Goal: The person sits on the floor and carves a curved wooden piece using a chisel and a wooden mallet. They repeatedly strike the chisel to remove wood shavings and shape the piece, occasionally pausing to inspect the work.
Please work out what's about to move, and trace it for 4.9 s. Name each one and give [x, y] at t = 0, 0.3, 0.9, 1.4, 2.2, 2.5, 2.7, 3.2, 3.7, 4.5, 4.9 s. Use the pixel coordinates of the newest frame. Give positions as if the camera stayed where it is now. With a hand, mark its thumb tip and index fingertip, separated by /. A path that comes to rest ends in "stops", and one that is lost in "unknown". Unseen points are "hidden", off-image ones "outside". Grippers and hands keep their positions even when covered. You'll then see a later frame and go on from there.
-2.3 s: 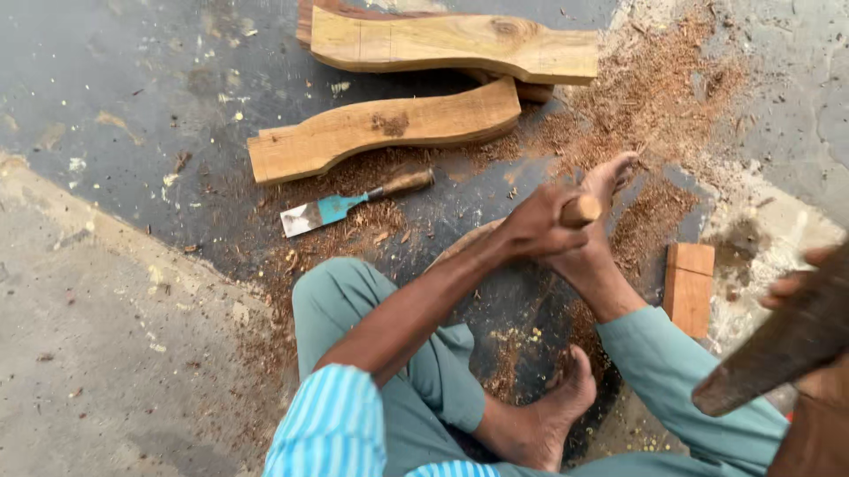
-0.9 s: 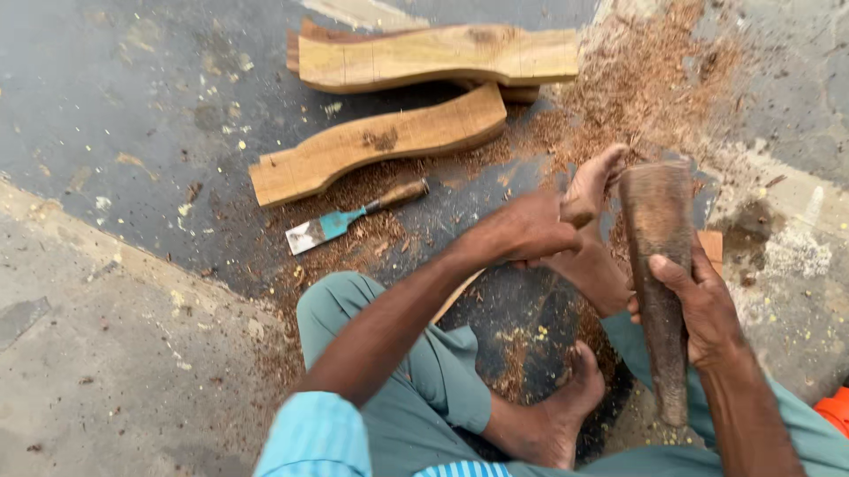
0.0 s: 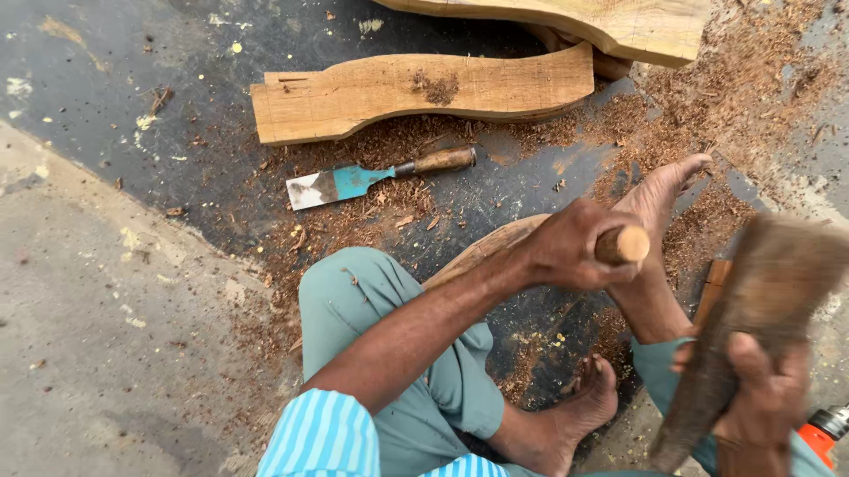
tapered wooden mallet: [749, 325] [696, 271] outside [812, 232] [697, 309] [638, 379] [505, 444] [472, 345] [463, 356] [498, 415] [727, 427]
narrow chisel with wooden handle: [604, 248] [602, 209] [612, 201] [603, 205] [513, 212] [451, 289] [457, 299] [462, 305] [462, 315] [470, 287] [498, 246]
left hand: [634, 266]/[629, 246] [631, 237]/[628, 216] [633, 224]/[627, 205] [614, 227]/[610, 207] [548, 226]/[534, 191] [462, 279]/[440, 282] [473, 299]/[449, 296] [482, 305]/[470, 308] [490, 314]/[476, 311] [498, 307]/[474, 294] [562, 252]/[549, 250]
right hand: [741, 337]/[754, 315] [714, 324]/[784, 249] [820, 255]/outside [738, 245]/[772, 201] [692, 312]/[685, 293] [622, 402]/[654, 326] [583, 234]/[705, 169] [656, 165]/[680, 128] [687, 171]/[687, 138] [630, 188]/[723, 120] [680, 456]/[767, 427]

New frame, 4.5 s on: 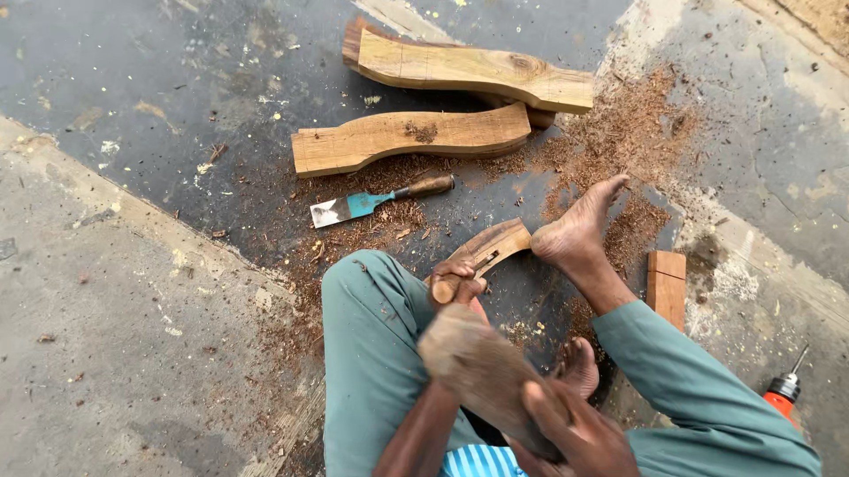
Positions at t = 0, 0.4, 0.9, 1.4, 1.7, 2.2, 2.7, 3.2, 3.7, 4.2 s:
tapered wooden mallet: [494, 382] [686, 383] [625, 381] [556, 248] [721, 287] [615, 253] [619, 322] [624, 321] [617, 303] [608, 282]
narrow chisel with wooden handle: [459, 277] [475, 226] [460, 241] [496, 240] [516, 239] [571, 196] [524, 185] [499, 250] [510, 252] [520, 253]
left hand: [482, 292]/[463, 282] [520, 224]/[511, 225] [485, 229]/[477, 235] [547, 246]/[537, 228] [541, 232]/[529, 227] [589, 205]/[569, 202] [550, 203]/[533, 165] [530, 264]/[519, 261] unknown
right hand: [556, 176]/[612, 140] [655, 415]/[717, 378] [605, 421]/[658, 375] [581, 303]/[620, 232] [609, 288]/[672, 234] [536, 214]/[563, 178] [608, 337]/[643, 306] [620, 341]/[655, 307] unknown

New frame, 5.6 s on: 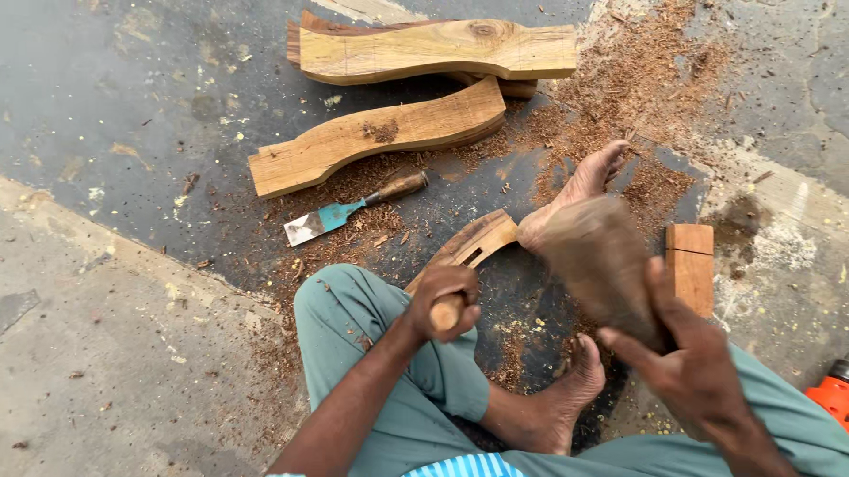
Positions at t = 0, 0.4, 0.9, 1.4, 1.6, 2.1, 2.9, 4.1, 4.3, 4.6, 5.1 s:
tapered wooden mallet: [617, 285] [627, 235] [641, 257] [564, 350] [477, 434] [442, 365] [441, 347] [599, 362] [728, 373] [661, 377] [627, 378]
narrow chisel with wooden handle: [451, 299] [550, 189] [513, 86] [421, 289] [433, 302] [453, 295] [450, 294] [449, 297] [467, 293] [450, 234] [442, 249]
left hand: [483, 305]/[467, 303] [561, 208]/[559, 197] [551, 98]/[543, 76] [433, 280]/[418, 283] [450, 291]/[432, 297] [470, 287]/[454, 288] [460, 287]/[446, 290] [479, 299]/[468, 291] [512, 292]/[498, 278] [483, 217]/[472, 223] [473, 235]/[461, 243]
right hand: [610, 344]/[653, 264] [615, 249]/[649, 188] [637, 255]/[631, 244] [568, 323]/[605, 264] [596, 135]/[617, 150] [527, 184]/[609, 131] [537, 166]/[613, 131] [579, 416]/[654, 349] [690, 413]/[788, 373] [640, 420]/[708, 386] [607, 422]/[662, 373]

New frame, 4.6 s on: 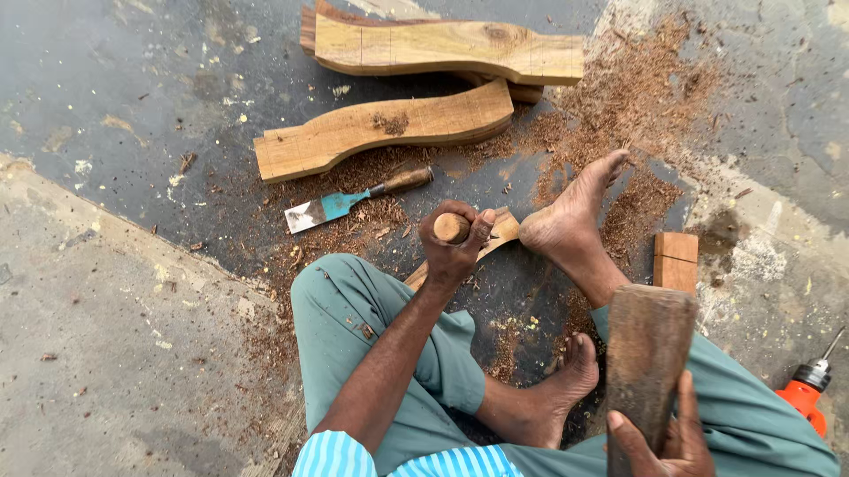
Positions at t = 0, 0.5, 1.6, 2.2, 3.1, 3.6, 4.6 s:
tapered wooden mallet: [645, 378] [615, 377] [620, 303] [610, 318] [666, 330] [592, 308] [652, 260]
narrow chisel with wooden handle: [455, 229] [445, 243] [490, 234] [485, 169] [509, 236] [493, 240] [507, 235]
left hand: [489, 215]/[476, 220] [476, 232]/[464, 239] [522, 229]/[512, 211] [518, 193]/[495, 160] [536, 250]/[526, 239] [515, 238]/[504, 236] [532, 243]/[518, 233]
right hand: [624, 418]/[688, 388] [594, 419]/[647, 374] [605, 321]/[652, 277] [598, 335]/[637, 300] [567, 329]/[607, 274] [567, 350]/[630, 270] [626, 295]/[712, 211]

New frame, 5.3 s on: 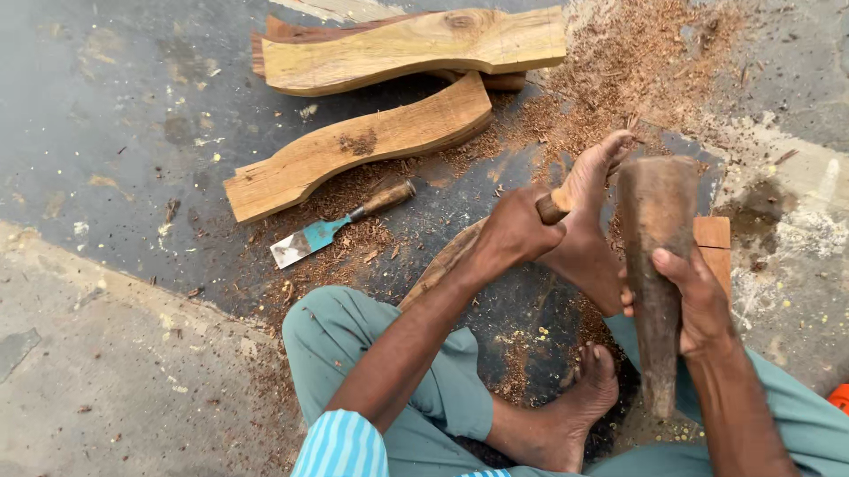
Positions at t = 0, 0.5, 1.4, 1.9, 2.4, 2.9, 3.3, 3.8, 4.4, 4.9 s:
tapered wooden mallet: [658, 265] [682, 265] [753, 313] [576, 372] [563, 401] [554, 387] [547, 375] stops
narrow chisel with wooden handle: [541, 213] [527, 222] [480, 276] [465, 272] [575, 309] [564, 326] stops
curved wooden piece with mortise slots: [440, 268] [440, 268] [440, 268] [440, 268] [440, 268] [417, 250] [385, 261] [419, 263] [558, 269] [615, 352]
left hand: [551, 222]/[548, 214] [532, 276]/[522, 263] [514, 265]/[498, 264] [503, 263]/[490, 257] [460, 311]/[403, 249] [365, 382]/[361, 362] [374, 399]/[369, 373] [383, 415]/[377, 383] [393, 362]/[328, 258] [420, 430]/[408, 355]
right hand: [659, 252]/[646, 232] [716, 268]/[667, 265] [692, 360]/[701, 290] [565, 369]/[600, 308] [575, 333]/[582, 310] [502, 314]/[502, 292] [409, 266]/[411, 249] [431, 288]/[428, 280] [618, 353]/[640, 244] [655, 423]/[644, 314]

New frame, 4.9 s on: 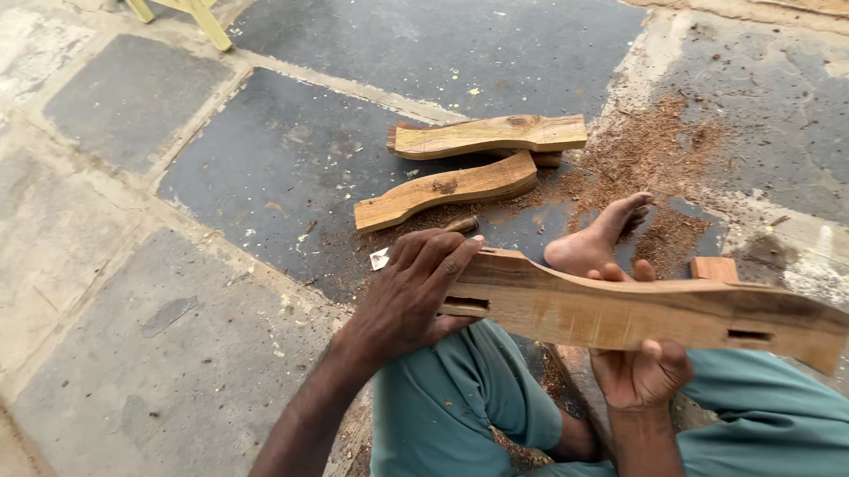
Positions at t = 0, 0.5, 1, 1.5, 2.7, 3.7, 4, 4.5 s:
tapered wooden mallet: [581, 384] [581, 384] [581, 384] [581, 384] [581, 384] [600, 399] [609, 414] [610, 418]
curved wooden piece with mortise slots: [624, 313] [592, 340] [572, 347] [587, 368] [389, 363] [507, 315] stops
wide chisel with teal blade: [422, 241] [422, 241] [422, 241] [422, 241] [422, 241] [422, 241] [431, 257] [520, 221]
left hand: [477, 325]/[478, 239] [438, 304]/[449, 231] [419, 307]/[440, 244] [419, 312]/[434, 247] [378, 431]/[353, 385] [386, 286]/[375, 266] [454, 265]/[458, 235] [534, 232]/[524, 220]
right hand: [648, 342]/[638, 274] [593, 376]/[602, 303] [578, 387]/[584, 313] [576, 389]/[569, 322] [536, 230]/[537, 197] [590, 428]/[622, 372] [619, 454]/[644, 399] [609, 450]/[642, 415]

